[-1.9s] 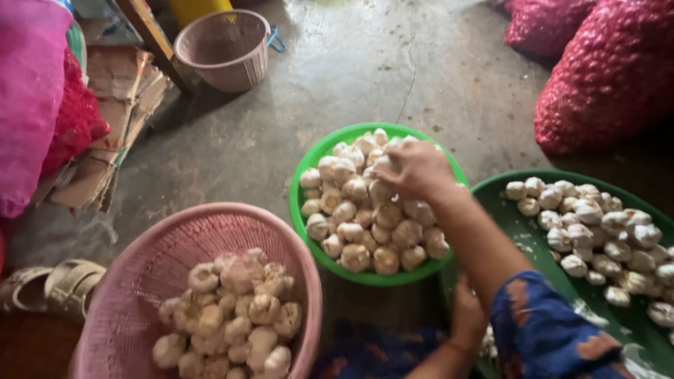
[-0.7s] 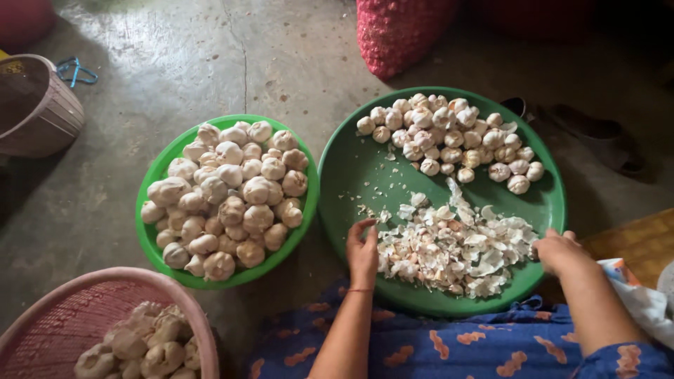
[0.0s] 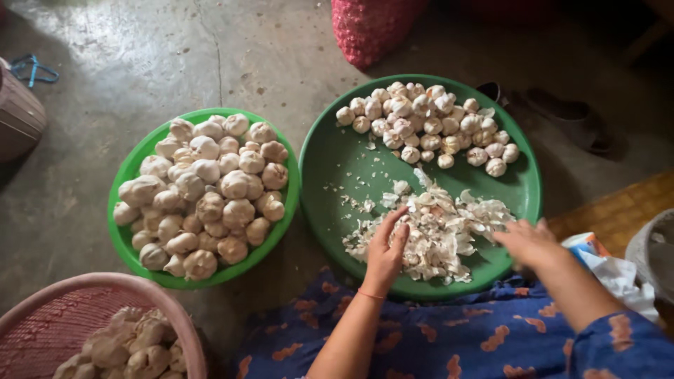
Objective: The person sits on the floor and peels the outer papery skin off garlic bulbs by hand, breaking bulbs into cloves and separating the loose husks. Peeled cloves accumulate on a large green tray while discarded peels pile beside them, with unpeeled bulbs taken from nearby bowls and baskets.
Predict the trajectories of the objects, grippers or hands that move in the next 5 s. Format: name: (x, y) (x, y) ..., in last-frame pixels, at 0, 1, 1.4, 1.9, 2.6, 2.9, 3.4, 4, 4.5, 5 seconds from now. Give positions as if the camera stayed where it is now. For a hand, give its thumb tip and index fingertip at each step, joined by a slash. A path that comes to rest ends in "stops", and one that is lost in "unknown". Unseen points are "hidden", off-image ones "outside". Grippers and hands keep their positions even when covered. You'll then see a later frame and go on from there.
garlic bulb: (495, 167) (495, 167) (451, 244) (438, 235) (410, 228) (403, 244) (385, 235) (230, 209) hidden hidden
garlic bulb: hidden hidden (436, 204) (436, 204) (436, 204) (436, 204) (430, 191) (298, 174) hidden hidden
left hand: (406, 227)/(405, 210) (408, 230)/(408, 215) (406, 231)/(406, 219) (416, 230)/(413, 218) (401, 226)/(403, 216) (384, 223)/(407, 220) (376, 213)/(386, 211) (240, 210)/(221, 193) (197, 193)/(169, 178) (288, 196)/(269, 172)
right hand: (513, 262)/(489, 240) (419, 304)/(436, 294) (455, 247)/(445, 232) (435, 242)/(430, 223) (419, 206)/(414, 208) (403, 235)/(397, 218) (422, 191)/(419, 183) (295, 166)/(294, 167) (225, 154)/(215, 139) (327, 186)/(313, 190)

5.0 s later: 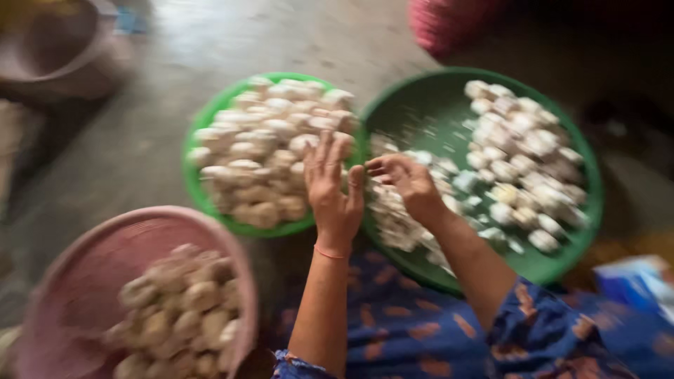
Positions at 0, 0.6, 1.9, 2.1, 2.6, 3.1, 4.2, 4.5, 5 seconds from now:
garlic bulb: hidden (516, 220) (432, 223) (429, 219) (425, 231) (427, 223) hidden hidden hidden
garlic bulb: hidden (496, 214) (491, 193) (448, 207) (433, 206) (432, 198) (311, 119) hidden hidden
garlic bulb: hidden hidden hidden hidden (338, 98) (338, 98) (338, 98) (318, 72) (309, 91)
left hand: (356, 167)/(341, 141) (446, 221)/(446, 213) (435, 211)/(442, 208) (435, 199)/(441, 208) (425, 200)/(433, 190) (426, 195)/(430, 189) (288, 164)/(253, 148) (309, 160)/(276, 141) (296, 166)/(269, 149)
right hand: (390, 166)/(374, 167) (509, 221)/(516, 209) (475, 197)/(495, 184) (450, 211)/(451, 201) (446, 204)/(436, 211) (439, 213)/(432, 209) (297, 125)/(298, 111) (309, 71)/(307, 58) (309, 97)/(302, 92)

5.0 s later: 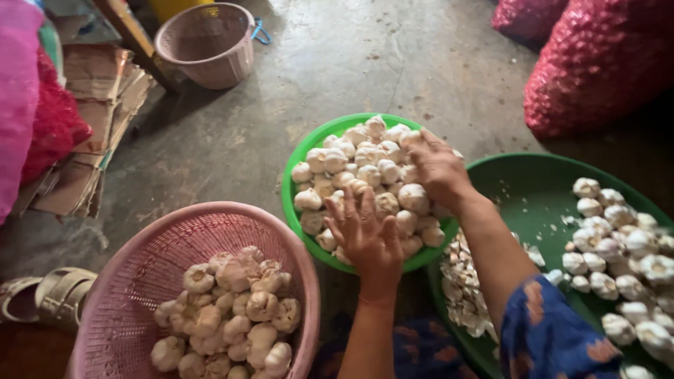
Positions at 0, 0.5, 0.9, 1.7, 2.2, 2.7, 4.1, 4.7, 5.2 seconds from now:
garlic bulb: outside outside (596, 377) (510, 331) (503, 283) (431, 252) hidden hidden hidden
garlic bulb: hidden (620, 335) (620, 335) (606, 296) (533, 301) (453, 211) hidden hidden hidden
garlic bulb: hidden hidden hidden hidden hidden hidden (630, 316) (519, 298) (507, 305)
left hand: (394, 215)/(370, 190) (476, 261)/(472, 230) (546, 328)/(549, 312) (508, 308)/(511, 315) (500, 267)/(507, 274) (451, 232)/(423, 214) (538, 312)/(547, 295) (507, 294)/(509, 284) (510, 314)/(507, 295)
right hand: (418, 150)/(409, 141) (489, 295)/(484, 276) outside/(588, 355) (596, 294)/(601, 287) (532, 271)/(516, 260) (458, 211)/(449, 205) (629, 314)/(624, 307) (512, 317)/(534, 278) (576, 287)/(589, 271)

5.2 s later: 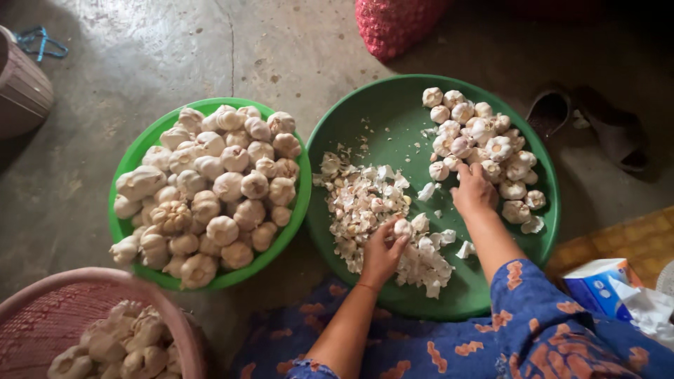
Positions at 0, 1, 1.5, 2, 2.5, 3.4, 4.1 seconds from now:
garlic bulb: (402, 227) (395, 241) (397, 239) (428, 252) (442, 266) (431, 268) hidden
garlic bulb: (520, 163) (514, 165) (512, 209) (459, 238) (442, 237) (442, 230) (180, 308)
left hand: (407, 234)/(401, 218) (400, 237)/(398, 236) (397, 225)/(404, 236) (445, 245)/(443, 245) (440, 228)/(447, 227) (438, 224)/(442, 220) (203, 313)/(191, 301)
right hand: (451, 185)/(456, 167) (509, 156)/(513, 142) (505, 212)/(506, 202) (462, 228)/(463, 219) (456, 236)/(456, 244) (450, 251)/(460, 212) (220, 323)/(196, 292)

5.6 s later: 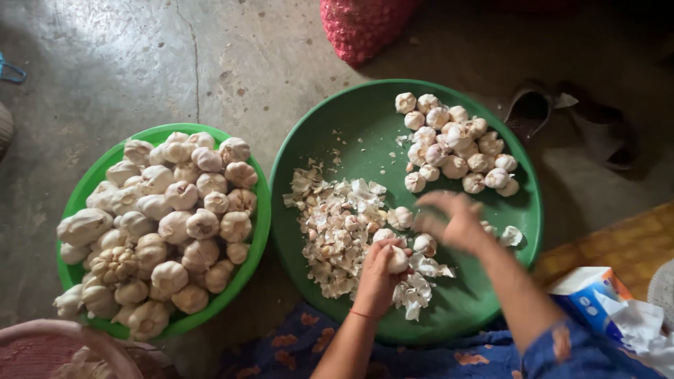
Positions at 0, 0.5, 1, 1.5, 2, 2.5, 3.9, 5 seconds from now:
garlic bulb: (395, 259) (388, 260) (384, 269) (385, 268) (399, 298) (400, 316) hidden (390, 311)
garlic bulb: hidden hidden (415, 158) (387, 222) (397, 252) (404, 268) (400, 276) (391, 268)
left hand: (387, 246)/(395, 239) (383, 246)/(386, 243) (379, 241)/(385, 249) (378, 226)/(389, 215) (399, 262)/(402, 243) (401, 271)/(407, 257) (419, 280)/(395, 254) (379, 250)/(407, 265)
right hand: (422, 227)/(424, 204) (440, 182)/(456, 159) (410, 167)/(411, 151) (392, 225)/(387, 219) (413, 245)/(405, 251) (407, 266)/(410, 274) (404, 258)/(406, 253) (399, 273)/(403, 272)

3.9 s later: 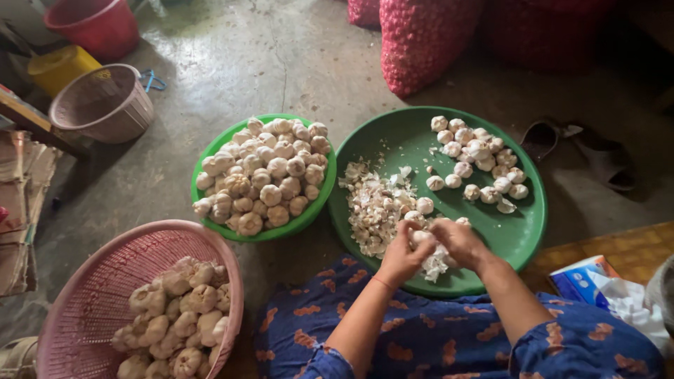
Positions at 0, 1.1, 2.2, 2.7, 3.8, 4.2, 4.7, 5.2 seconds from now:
garlic bulb: (423, 241) (417, 233) (415, 239) (422, 247) (429, 243) (432, 242) (300, 276) hidden
left hand: (438, 238)/(421, 222) (409, 218)/(430, 233) (406, 210)/(425, 220) (414, 224)/(429, 250) (445, 262)/(430, 230) (449, 261)/(431, 231) (270, 248)/(268, 240) (288, 227)/(295, 221)
right hand: (428, 228)/(429, 230) (422, 237)/(426, 239) (434, 222)/(440, 224) (432, 231)/(436, 228) (441, 221)/(444, 221) (439, 223)/(436, 221) (293, 233)/(273, 244) (314, 228)/(309, 221)

